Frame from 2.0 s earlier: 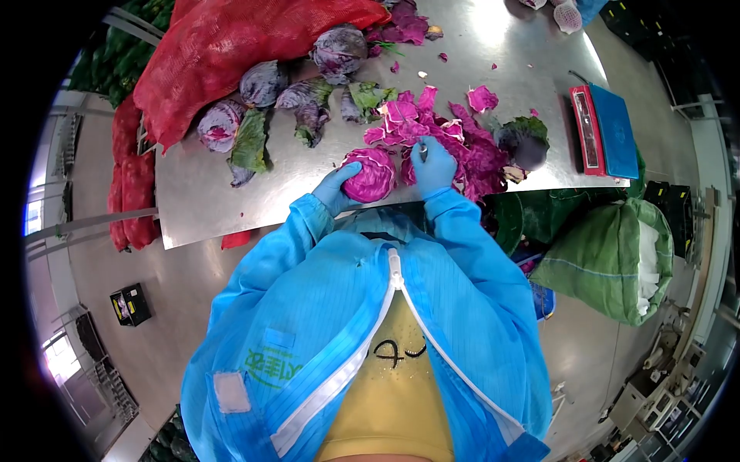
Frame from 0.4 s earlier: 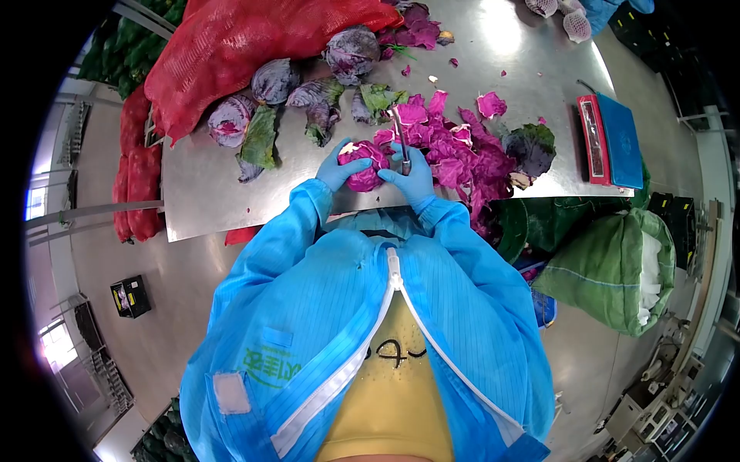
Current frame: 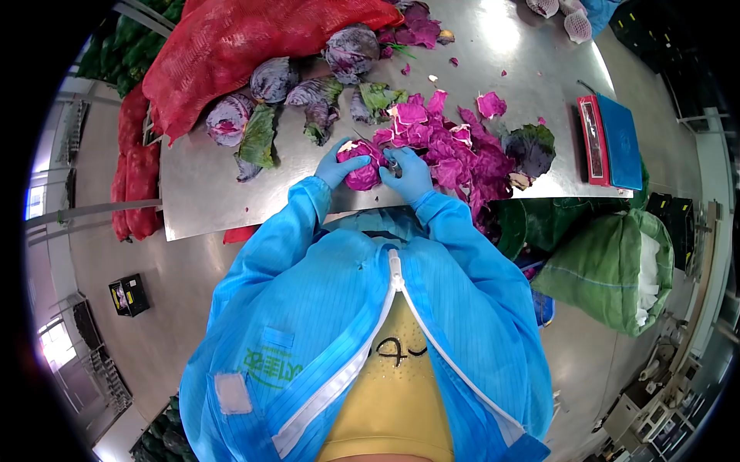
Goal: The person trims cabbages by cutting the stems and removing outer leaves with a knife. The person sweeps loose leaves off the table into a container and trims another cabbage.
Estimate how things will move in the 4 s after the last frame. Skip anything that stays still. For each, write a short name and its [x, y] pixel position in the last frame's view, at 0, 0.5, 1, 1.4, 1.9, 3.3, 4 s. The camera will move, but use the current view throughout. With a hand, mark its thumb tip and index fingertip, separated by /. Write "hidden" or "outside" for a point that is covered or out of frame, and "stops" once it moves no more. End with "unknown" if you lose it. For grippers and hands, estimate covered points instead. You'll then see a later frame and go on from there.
peeled bright purple cabbage: [360, 164] [362, 164] [361, 164] [363, 163] [366, 164] [371, 173] [373, 172]
curved knife: [385, 159] [393, 162] [374, 156] [374, 157] [378, 149] [385, 163] [398, 171]
left hand: [365, 158]/[350, 140] [366, 158]/[349, 142] [366, 156]/[349, 143] [368, 156]/[344, 144] [372, 157]/[343, 143] [377, 193]/[362, 145] [382, 196]/[363, 147]

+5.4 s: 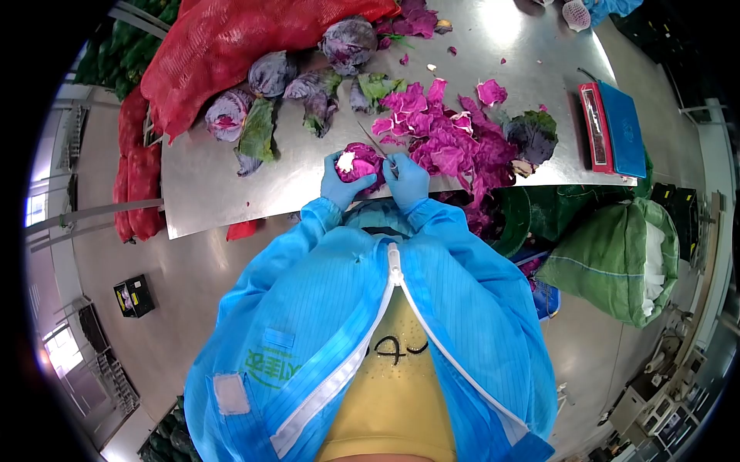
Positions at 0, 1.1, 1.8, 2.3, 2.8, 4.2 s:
peeled bright purple cabbage: [360, 167] [363, 163] [347, 162] [341, 158] [342, 157] [353, 162]
curved knife: [380, 150] [413, 160] [410, 146] [375, 147] [372, 154] [382, 146]
left hand: [374, 180]/[342, 155] [376, 183]/[346, 145] [354, 169]/[331, 149] [339, 159]/[326, 146] [343, 160]/[327, 144] [337, 166]/[345, 145]
right hand: [384, 163]/[389, 162] [398, 162]/[407, 148] [392, 151]/[402, 143] [359, 167]/[370, 153] [372, 162]/[376, 152] [379, 155]/[384, 150]

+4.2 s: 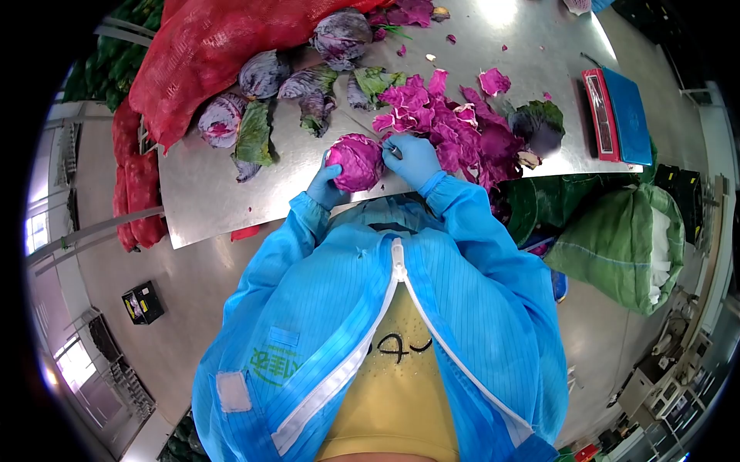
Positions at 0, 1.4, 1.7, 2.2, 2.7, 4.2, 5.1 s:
peeled bright purple cabbage: [355, 162] [356, 161] [368, 148] [368, 153] [374, 159] [380, 176] [379, 152]
curved knife: [385, 144] [429, 125] [390, 137] [391, 146] [429, 119] [454, 132] [415, 159]
left hand: [339, 169]/[346, 144] [353, 149]/[389, 159] [339, 142]/[375, 137] [345, 145]/[373, 141] [345, 148]/[371, 145] [349, 155]/[387, 153] [395, 172]/[361, 126]
right hand: [383, 155]/[387, 148] [413, 124]/[427, 115] [375, 171]/[397, 133] [388, 158]/[395, 136] [431, 133]/[436, 126] [433, 129]/[450, 111] [409, 170]/[419, 149]

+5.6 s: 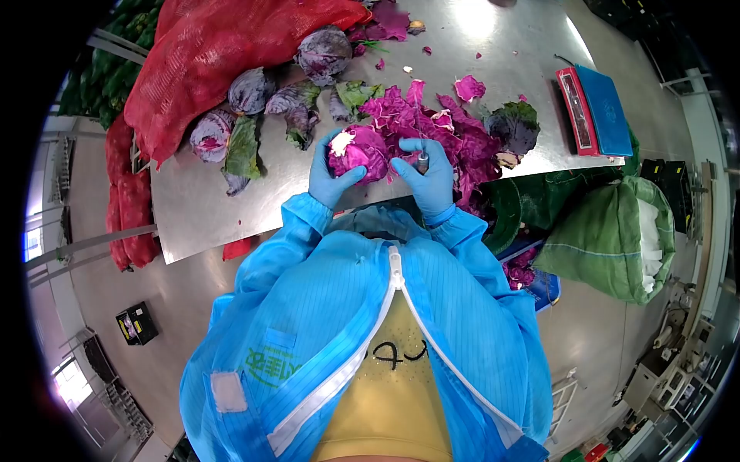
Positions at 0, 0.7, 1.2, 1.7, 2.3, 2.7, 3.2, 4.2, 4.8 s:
peeled bright purple cabbage: [358, 155] [362, 156] [371, 160] [367, 153] [378, 155] [362, 147] [380, 190] [386, 162] [368, 149]
curved knife: [414, 157] [389, 140] [429, 141] [404, 149] [442, 161] [479, 156] [423, 146] [447, 124] [420, 120]
left hand: [364, 171]/[340, 132] [373, 174]/[342, 134] [381, 183]/[355, 136] [379, 174]/[347, 132] [383, 169]/[361, 133] [327, 136]/[380, 134] [353, 177]/[393, 166] [384, 193]/[392, 131] [378, 172]/[363, 114]
right hand: [397, 164]/[404, 153] [384, 166]/[390, 154] [399, 159]/[401, 158] [394, 165]/[401, 145] [425, 152]/[425, 148] [447, 168]/[457, 159] [401, 179]/[396, 148] [426, 143]/[432, 131] [390, 150]/[411, 146]

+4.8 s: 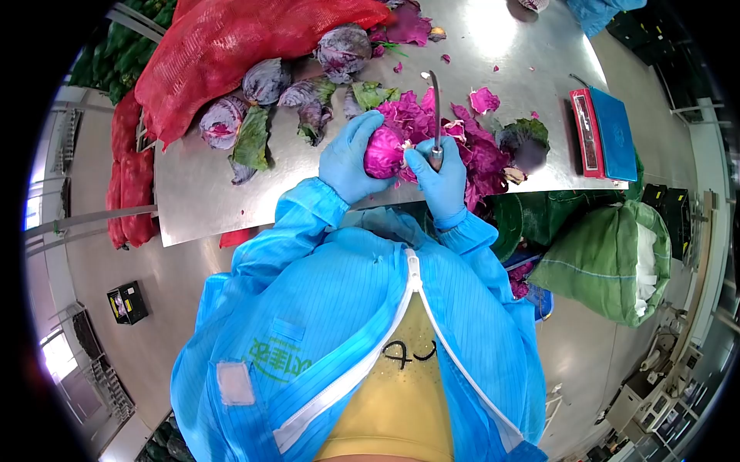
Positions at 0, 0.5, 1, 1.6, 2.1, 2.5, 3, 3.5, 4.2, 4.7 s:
peeled bright purple cabbage: [383, 152] [377, 149] [375, 156] [365, 142] [373, 148] [388, 146] [430, 83] [496, 65] [507, 48] [507, 48]
curved knife: [437, 129] [400, 135] [423, 145] [427, 178] [408, 149] [435, 132] [526, 178] [493, 245] [501, 126] [518, 205]
pile of loose purple cabbage leaves: [446, 141] [446, 141] [446, 141] [446, 141] [446, 141] [446, 141] [446, 141] [446, 141] [452, 143] [483, 200]
dark green-purple cabbage leaf: [524, 143] [524, 143] [524, 143] [524, 143] [524, 143] [524, 143] [524, 143] [524, 143] [512, 111] [528, 185]
green cabbage leaf scrap: [372, 96] [372, 96] [372, 96] [372, 96] [372, 96] [372, 96] hidden hidden [384, 93] [460, 145]
left hand: [390, 177]/[381, 118] [384, 169]/[376, 124] [390, 172]/[365, 125] [385, 164]/[344, 113] [388, 170]/[359, 115] [401, 169]/[375, 112] [403, 58]/[449, 85] [501, 49]/[491, 60] [401, 134]/[428, 118] [469, 208]/[499, 189]
right hand: [405, 156]/[424, 154] [398, 158]/[416, 148] [396, 156]/[406, 142] [396, 185]/[402, 171] [392, 157]/[409, 149] [414, 138]/[414, 131] [501, 178]/[499, 177] [489, 231]/[498, 229] [497, 131]/[504, 113] [512, 208]/[516, 190]

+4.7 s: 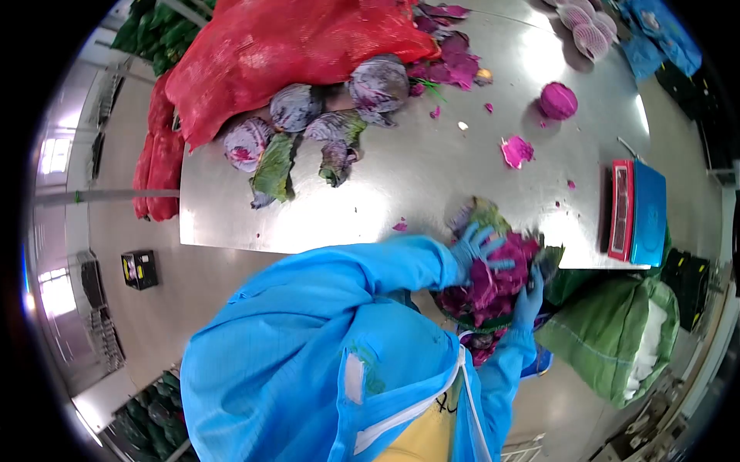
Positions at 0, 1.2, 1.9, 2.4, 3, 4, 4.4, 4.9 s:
curved knife: [532, 281] [511, 332] [533, 343] [540, 260] [432, 158] [500, 267] [515, 297] [488, 240]
pile of loose purple cabbage leaves: [495, 277] [489, 304] [471, 294] [455, 284] stops
dusky purple cabbage with outer leaves: [378, 85] [378, 85] [378, 85] [378, 85] [398, 134] [407, 217] [408, 215] [413, 215]
left hand: [480, 278]/[515, 266] [492, 299]/[514, 292] [469, 303]/[471, 292] [379, 91]/[350, 104] [399, 131]/[385, 119] [409, 247]/[409, 189] [411, 244]/[401, 183] [417, 240]/[405, 180]
right hand: [524, 282]/[534, 265] [513, 323]/[517, 319] [534, 331]/[539, 325] [519, 254]/[535, 238] [411, 174]/[434, 137] [444, 222]/[446, 223] [495, 307]/[504, 296] [468, 259]/[476, 248]

